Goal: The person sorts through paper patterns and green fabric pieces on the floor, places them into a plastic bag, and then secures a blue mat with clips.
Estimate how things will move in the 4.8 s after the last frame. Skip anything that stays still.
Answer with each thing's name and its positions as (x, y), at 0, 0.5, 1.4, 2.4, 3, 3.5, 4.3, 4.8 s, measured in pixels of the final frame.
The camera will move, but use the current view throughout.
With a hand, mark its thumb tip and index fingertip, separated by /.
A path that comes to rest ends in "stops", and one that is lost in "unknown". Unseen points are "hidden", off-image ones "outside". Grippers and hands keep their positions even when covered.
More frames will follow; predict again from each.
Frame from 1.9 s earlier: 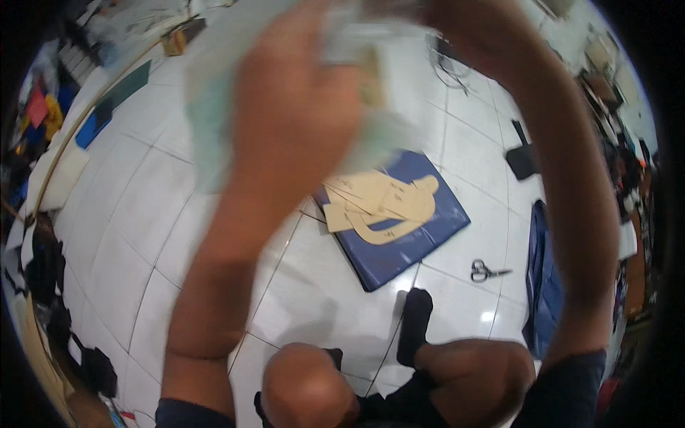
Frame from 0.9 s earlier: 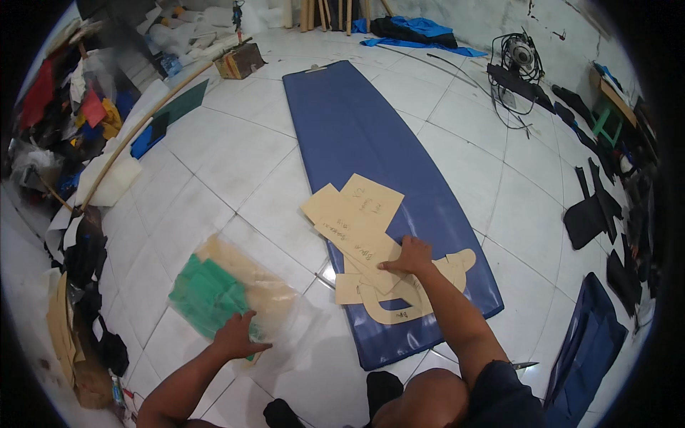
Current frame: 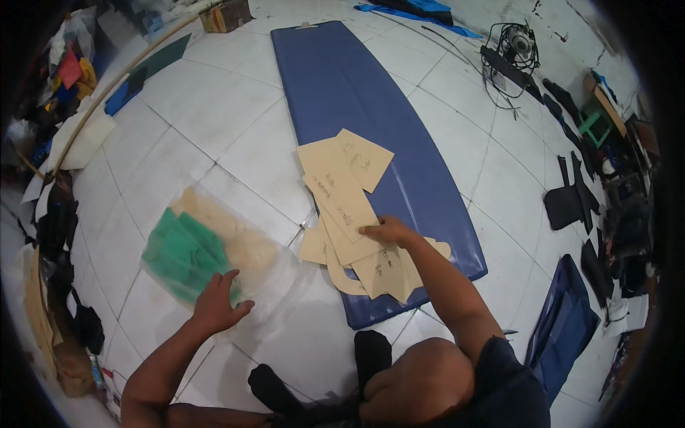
clear plastic bag with green pieces: (214, 257) (214, 259) (209, 255) (218, 257) (220, 256) (212, 254) (194, 258) (201, 257)
stack of brown paper patterns: (353, 225) (357, 230) (360, 241) (362, 252) (355, 254) (350, 253) (339, 283) (333, 314)
left hand: (250, 307)/(235, 272) (240, 300)/(236, 278) (245, 276)/(240, 274) (242, 293)/(236, 278) (242, 297)/(236, 278) (247, 295)/(237, 274) (222, 250)/(226, 251) (225, 277)/(227, 261)
right hand: (362, 232)/(371, 229) (365, 230)/(363, 220) (389, 265)/(397, 241) (386, 269)/(384, 258) (375, 266)/(381, 250) (370, 274)/(380, 252) (411, 300)/(392, 284) (353, 310)/(345, 305)

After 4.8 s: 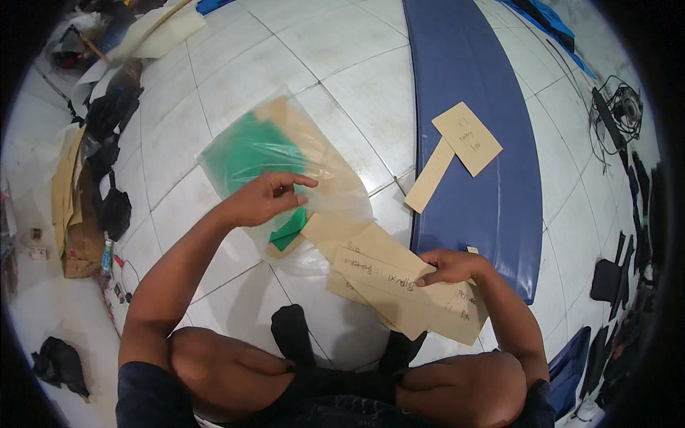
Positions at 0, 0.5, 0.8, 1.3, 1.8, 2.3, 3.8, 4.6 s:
clear plastic bag with green pieces: (284, 171) (277, 171) (271, 169) (291, 168) (290, 170) (297, 171) (318, 179) (276, 177)
stack of brown paper patterns: (396, 280) (373, 260) (358, 259) (319, 192) (303, 177) stops
square brown paper pattern: (467, 138) (467, 138) (467, 138) (467, 138) (467, 138) (450, 167) (300, 225) (278, 142)
narrow brown paper strip: (429, 177) (429, 177) (429, 177) (429, 177) (429, 177) (440, 229) hidden hidden
left hand: (306, 202)/(311, 185) (297, 197)/(301, 194) (295, 206)/(300, 203) (330, 235)/(337, 220) (300, 231)/(305, 213) (308, 233)/(309, 211) (299, 238)/(306, 210) (328, 275)/(339, 238)
right hand: (419, 285)/(409, 276) (398, 273)/(390, 263) (376, 266)/(369, 255) (314, 192)/(318, 175) (387, 195)/(393, 190) (425, 199)/(442, 174) (301, 239)/(291, 219) (344, 219)/(347, 219)

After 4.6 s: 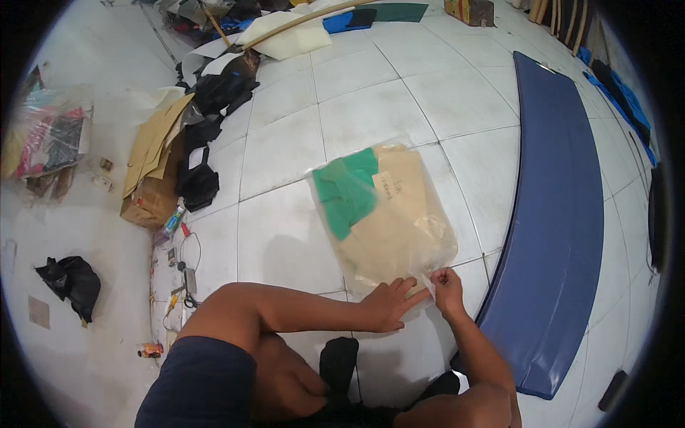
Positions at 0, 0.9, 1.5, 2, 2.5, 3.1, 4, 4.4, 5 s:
clear plastic bag with green pieces: (385, 219) (349, 236) (323, 272) (345, 345) (329, 395) outside outside stops
stack of brown paper patterns: (398, 230) (362, 252) (344, 284) (346, 379) (320, 426) outside hidden hidden hidden
long blue mat: (554, 214) (554, 214) (556, 215) (553, 216) (488, 207) (439, 186) (414, 193) stops
large metal clip: hidden hidden hidden (195, 389) (195, 389) (195, 389) (195, 389) (195, 389) (185, 376)
left hand: (401, 323)/(424, 293) (298, 312)/(306, 311) (279, 369)/(284, 363) outside outside outside outside (218, 392)/(195, 392) (207, 381)/(200, 382)
right hand: (430, 277)/(432, 278) (550, 367)/(554, 363) (569, 333)/(567, 343) (572, 327)/(567, 334) (491, 292)/(476, 297) (391, 267)/(380, 270) (400, 322)/(391, 294) (452, 266)/(440, 238) (430, 243)/(418, 224)

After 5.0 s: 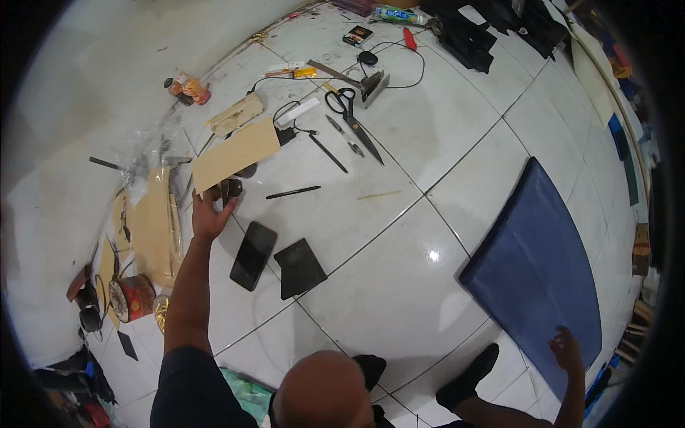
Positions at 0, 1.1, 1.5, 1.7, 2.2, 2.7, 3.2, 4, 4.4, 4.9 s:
long blue mat: (541, 273) (541, 273) (541, 273) (541, 273) (541, 273) (529, 268) (532, 260) (532, 264) (534, 265) (537, 268)
large metal clip: (228, 190) (175, 294) (489, 360) (515, 329) (525, 251) (496, 199) (486, 229) (485, 224) (486, 229) (481, 229)
large metal clip: (223, 195) (167, 287) (379, 309) (433, 321) (408, 313) (439, 325) (445, 322) (451, 292) (458, 291) (460, 302)
left hand: (231, 202)/(216, 191) (155, 289)/(159, 276) (417, 314)/(401, 310) (462, 276)/(434, 285) (442, 293)/(422, 280) (457, 290)/(433, 289) (461, 289)/(440, 290) (472, 268)/(455, 272) (475, 264)/(459, 270) (475, 273)/(465, 271)
right hand: (552, 347)/(559, 330) (545, 279)/(548, 257) (428, 365)/(428, 304) (466, 299)/(455, 275) (514, 225)/(507, 223) (482, 153)/(478, 169) (465, 194)/(470, 201) (483, 171)/(482, 197) (485, 177)/(487, 203) (480, 178)/(483, 204)

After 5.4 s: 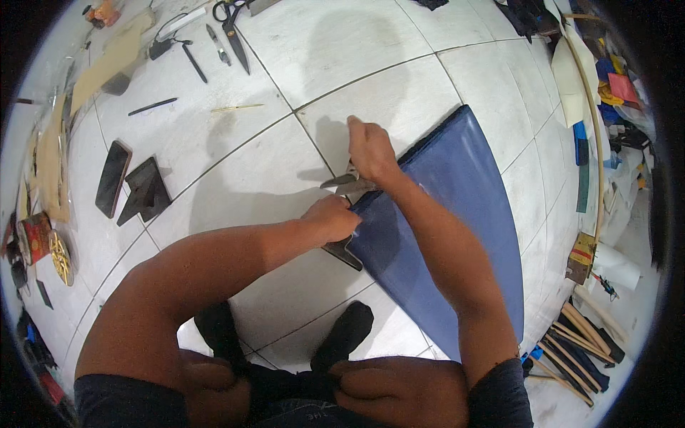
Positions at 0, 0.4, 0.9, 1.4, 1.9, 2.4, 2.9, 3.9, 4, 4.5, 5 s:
long blue mat: (458, 235) (460, 240) (457, 238) (458, 242) (463, 235) (467, 274) (471, 252) (481, 305) (479, 305) (458, 273) (487, 265)
large metal clip: (349, 182) (356, 176) (347, 185) (349, 199) (386, 188) (601, 270) stops
large metal clip: (344, 254) (343, 252) (348, 254) (349, 255) (341, 253) (309, 236) (365, 239) (439, 241) (441, 233) (418, 273) (372, 319)
left hand: (358, 220)/(348, 219) (357, 218)/(349, 220) (359, 217)/(352, 219) (359, 216)/(349, 217) (353, 217)/(345, 222) (337, 213)/(336, 210) (403, 57)/(397, 45) (466, 230)/(459, 223) (467, 225)/(460, 216) (442, 267)/(427, 253) (397, 302)/(388, 289)
right hand: (353, 120)/(356, 142) (357, 112)/(357, 136) (352, 121)/(356, 138) (353, 139)/(358, 148) (361, 148)/(374, 153) (452, 345)/(453, 345) (411, 368)/(405, 371) (441, 368)/(434, 363) (438, 370)/(431, 364) (430, 362)/(423, 353) (423, 383)/(417, 383)

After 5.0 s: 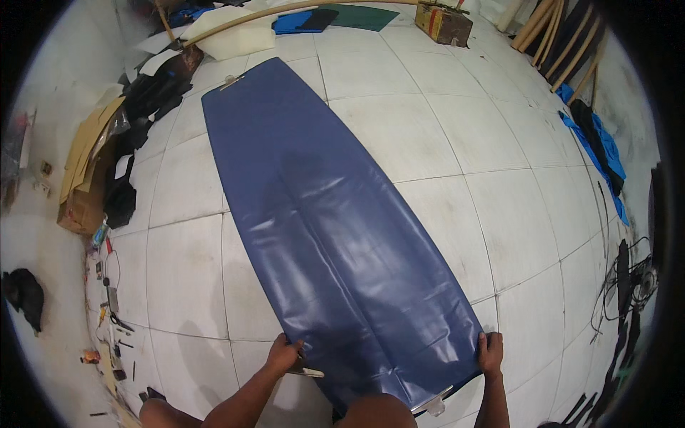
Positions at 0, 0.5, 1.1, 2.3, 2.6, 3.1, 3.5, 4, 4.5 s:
long blue mat: (326, 219) (316, 205) (289, 231) stops
large metal clip: (305, 369) (258, 301) (221, 359) (307, 356) (383, 314) (406, 286) (394, 211) stops
left hand: (302, 341)/(296, 338) (255, 277)/(251, 278) (188, 336)/(212, 344) (307, 354)/(299, 354) (405, 315)/(373, 317) (430, 291)/(401, 283) (390, 283)/(356, 283) (388, 281)/(354, 282) (368, 280)/(349, 263)
right hand: (485, 334)/(487, 337) (440, 327)/(441, 333) (406, 289)/(417, 266) (402, 268)/(408, 249) (405, 318)/(392, 278) (399, 293)/(391, 280) (393, 204)/(386, 203) (395, 194)/(388, 197) (398, 196)/(401, 201)

